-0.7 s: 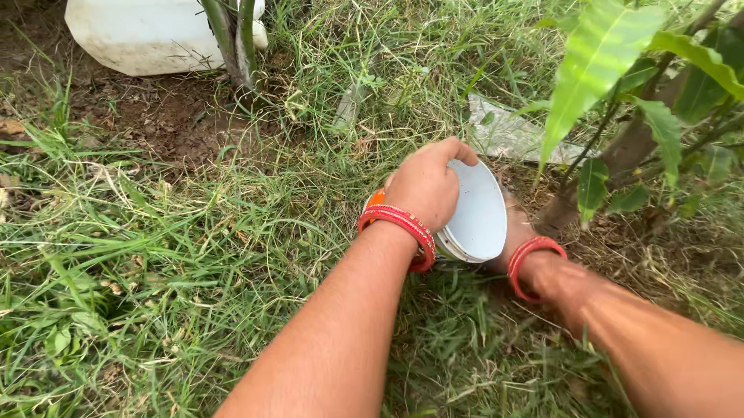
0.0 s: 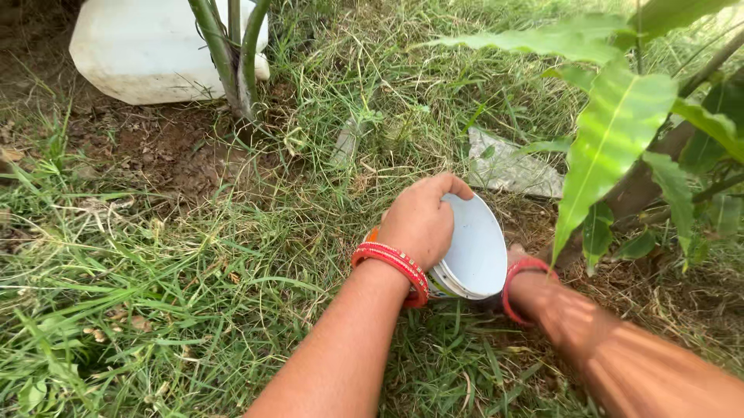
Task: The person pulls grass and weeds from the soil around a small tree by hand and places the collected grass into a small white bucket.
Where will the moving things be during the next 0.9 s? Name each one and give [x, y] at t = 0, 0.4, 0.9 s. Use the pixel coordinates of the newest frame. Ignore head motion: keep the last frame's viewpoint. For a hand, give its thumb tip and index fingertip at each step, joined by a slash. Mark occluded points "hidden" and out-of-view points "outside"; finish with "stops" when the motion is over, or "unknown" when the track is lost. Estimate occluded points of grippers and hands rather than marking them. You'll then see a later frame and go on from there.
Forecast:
small white bucket with orange label: [450, 247] [459, 264] [463, 259]
left hand: [437, 205]/[462, 193] [478, 230]/[506, 219] [500, 217]/[522, 209]
right hand: [492, 280]/[490, 267] [523, 334]/[522, 311] [579, 278]/[588, 274]

